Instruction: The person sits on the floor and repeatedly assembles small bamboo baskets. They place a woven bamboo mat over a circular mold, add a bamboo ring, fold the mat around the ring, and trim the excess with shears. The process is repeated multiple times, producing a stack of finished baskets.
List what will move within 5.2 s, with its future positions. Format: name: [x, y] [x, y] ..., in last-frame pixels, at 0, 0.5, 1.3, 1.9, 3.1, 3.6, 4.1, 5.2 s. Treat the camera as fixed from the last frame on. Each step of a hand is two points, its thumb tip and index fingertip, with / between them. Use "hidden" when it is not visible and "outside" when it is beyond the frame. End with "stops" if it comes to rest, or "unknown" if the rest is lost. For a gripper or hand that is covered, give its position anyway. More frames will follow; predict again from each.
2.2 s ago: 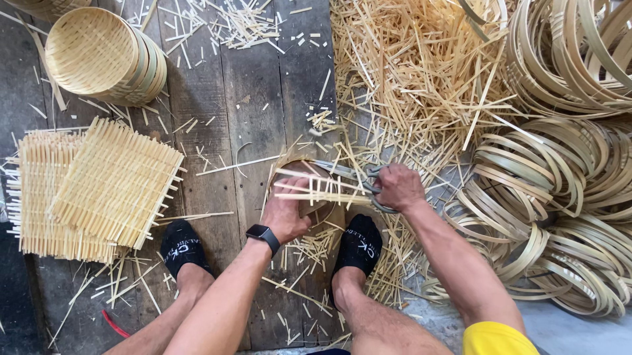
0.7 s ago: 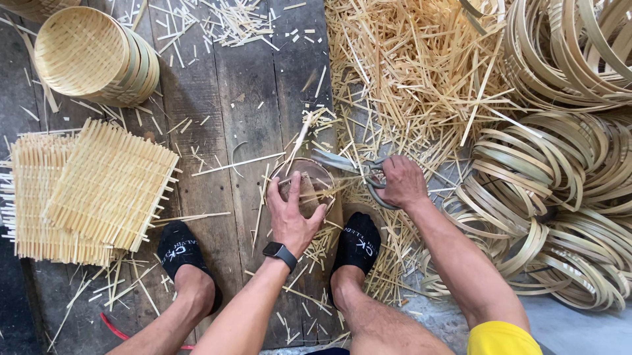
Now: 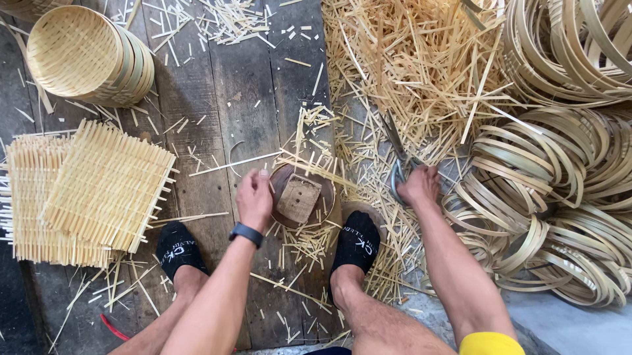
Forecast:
round wooden mold: [299, 196] [311, 193] [313, 196] [312, 189] [313, 202] [307, 209] [343, 206] [276, 198]
small woven bamboo basket: [299, 194] [312, 190] [314, 192] [313, 190] [301, 191] [287, 198] [267, 201] hidden
left hand: [267, 171]/[259, 169] [301, 175]/[290, 159] [297, 157]/[290, 153] [285, 195]/[283, 194] [294, 188]/[295, 178] [267, 190]/[279, 181] [245, 216]/[246, 224] [217, 185]/[204, 173]
right hand: [393, 183]/[421, 172] [367, 160]/[367, 163] [341, 181]/[343, 181] [342, 192]/[342, 195] [299, 222]/[325, 193] [305, 226]/[324, 195] [362, 216]/[357, 187] [309, 198]/[305, 198]

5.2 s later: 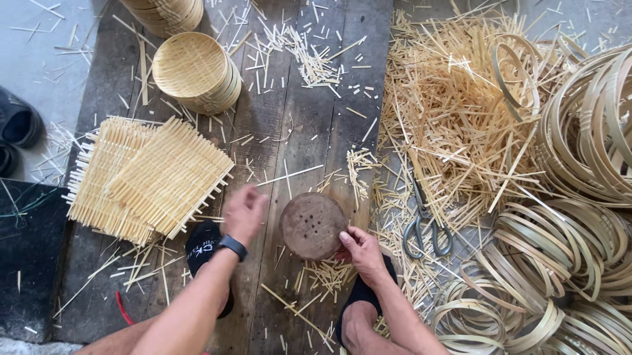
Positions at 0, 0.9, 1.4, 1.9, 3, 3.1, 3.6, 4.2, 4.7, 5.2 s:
woven bamboo mat: [171, 177] [191, 138] [313, 214] [316, 219] [343, 213] stops
thin bamboo ring: hidden hidden hidden hidden [569, 315] [561, 325] [599, 320] [581, 304] [465, 269] [465, 263]
left hand: [267, 199]/[258, 186] [205, 183]/[201, 182] [297, 241]/[287, 227] [286, 220]/[283, 211] [260, 189]/[247, 176] [259, 184]/[249, 174] [263, 179]/[258, 173] [288, 182]/[283, 171] [333, 203]/[329, 191] [325, 198]/[322, 188]
right hand: [344, 233]/[338, 233] [364, 236]/[354, 237] [352, 228]/[354, 222] [350, 229]/[352, 222] [534, 306]/[540, 307] [558, 335]/[570, 344] [564, 334]/[569, 333] [548, 332]/[554, 329] [528, 267]/[514, 263] [502, 265]/[495, 273]

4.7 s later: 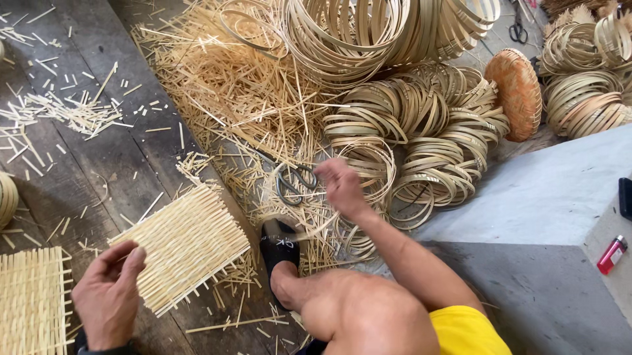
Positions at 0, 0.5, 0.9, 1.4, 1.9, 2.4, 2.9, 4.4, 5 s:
thin bamboo ring: [301, 204] [306, 199] [268, 121] [247, 49] hidden hidden hidden hidden hidden
thin bamboo ring: hidden hidden [362, 163] [362, 168] [292, 179] [205, 284] [162, 319] [99, 270] [115, 274]
left hand: [139, 252]/[131, 245] [139, 252]/[133, 246] [147, 248]/[141, 243] [149, 247]/[146, 242] [219, 222]/[215, 200] [182, 246]/[197, 261] [125, 247]/[149, 258] [53, 239]/[74, 264] [74, 238]/[83, 260]
right hand: [322, 170]/[315, 175] [320, 181]/[324, 189] [301, 117]/[296, 132] [385, 157]/[394, 153] [323, 151]/[323, 145] [236, 221]/[242, 226] [186, 230]/[172, 221] [197, 174]/[201, 209] [191, 187]/[205, 214]

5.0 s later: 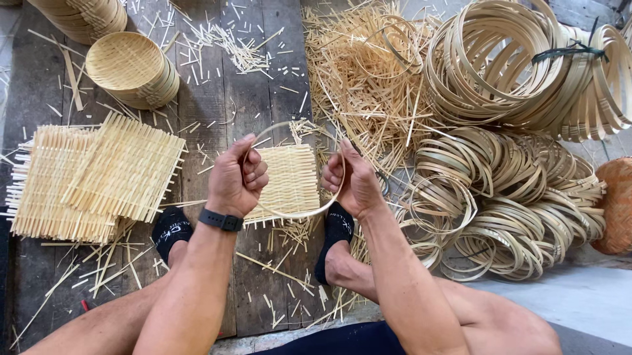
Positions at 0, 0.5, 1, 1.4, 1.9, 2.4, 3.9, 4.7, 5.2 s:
thin bamboo ring: [293, 170] [296, 169] [287, 168] [269, 183] [265, 190] [268, 190] [276, 190] stops
left hand: [250, 138]/[249, 156] [247, 144]/[250, 166] [240, 143]/[245, 161] [237, 175]/[236, 171] [234, 192]/[231, 187] [239, 193]/[235, 189] [264, 166]/[264, 161] stops
right hand: [344, 143]/[341, 168] [350, 142]/[341, 167] [347, 146]/[325, 158] [304, 170]/[307, 167] [294, 180]/[297, 174] [297, 180]/[300, 175] [267, 230]/[255, 185] [257, 229]/[254, 190] [257, 226]/[251, 190]

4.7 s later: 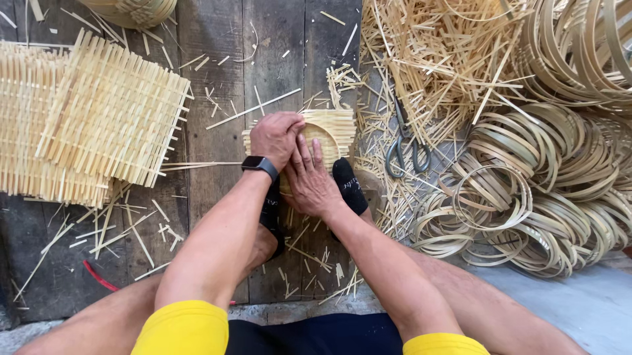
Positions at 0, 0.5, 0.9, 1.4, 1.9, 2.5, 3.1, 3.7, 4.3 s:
metal shears: [405, 133] [405, 133] [405, 133] [405, 133] [405, 133] [399, 143] [395, 170] [376, 170] [361, 152]
round wooden mold: hidden hidden hidden hidden hidden [302, 165] [306, 152] [310, 152] [332, 152]
woven bamboo mat: [304, 150] [307, 150] [307, 150] [301, 159] [322, 145] [296, 155] [300, 139] [305, 139] [329, 137]
thin bamboo ring: [308, 156] [308, 157] [307, 156] [301, 161] [321, 148] [299, 166] [303, 152] [308, 152] [330, 152]
left hand: [301, 124]/[298, 120] [299, 122]/[299, 118] [298, 119]/[298, 120] [301, 116]/[292, 123] [314, 158]/[308, 141] [327, 180]/[283, 142] [315, 174]/[308, 130] [317, 174]/[309, 132] [345, 179]/[341, 139]
right hand: [282, 196]/[284, 151] [283, 193]/[281, 151] [289, 192]/[286, 156] [312, 116]/[318, 138] [447, 128]/[461, 142] [398, 175]/[413, 163] [379, 183]/[377, 189] [374, 182]/[392, 175] [373, 166]/[387, 156]

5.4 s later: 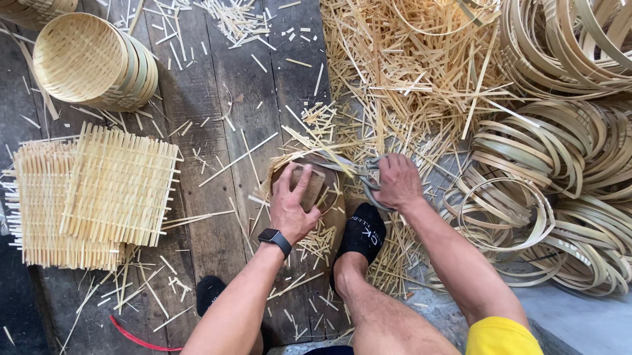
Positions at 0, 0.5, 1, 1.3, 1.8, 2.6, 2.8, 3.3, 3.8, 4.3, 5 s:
metal shears: [357, 173] [355, 172] [353, 172] [356, 174] [361, 174] [352, 174] [362, 169] [401, 151] stops
round wooden mold: [303, 185] [305, 185] [302, 186] [300, 187] [299, 185] [300, 190] [299, 189] [309, 194] [315, 206] [312, 202] [310, 190]
woven bamboo mat: [300, 176] [302, 177] [302, 180] [300, 183] [299, 183] [298, 189] [297, 188] [309, 193] [316, 201] [313, 198] [311, 192]
thin bamboo ring: [303, 185] [305, 185] [302, 186] [300, 187] [299, 185] [298, 190] [297, 189] [309, 193] [316, 201] [313, 198] [311, 192]
left hand: [313, 207]/[310, 164] [320, 205]/[310, 166] [321, 207]/[324, 177] [311, 214]/[323, 188] [322, 205]/[289, 161] [297, 218]/[317, 177] [296, 218]/[315, 178] [323, 220]/[300, 169] [318, 168]/[312, 164] [298, 152]/[295, 148] [277, 188]/[281, 186]
right hand: [375, 180]/[385, 168] [368, 186]/[385, 169] [366, 185]/[379, 172] [376, 182]/[383, 176] [375, 184]/[386, 174] [376, 179]/[378, 174] [373, 181]/[387, 172] [393, 176]/[416, 163] [343, 194]/[347, 188] [342, 196]/[348, 189] [342, 199]/[340, 193]

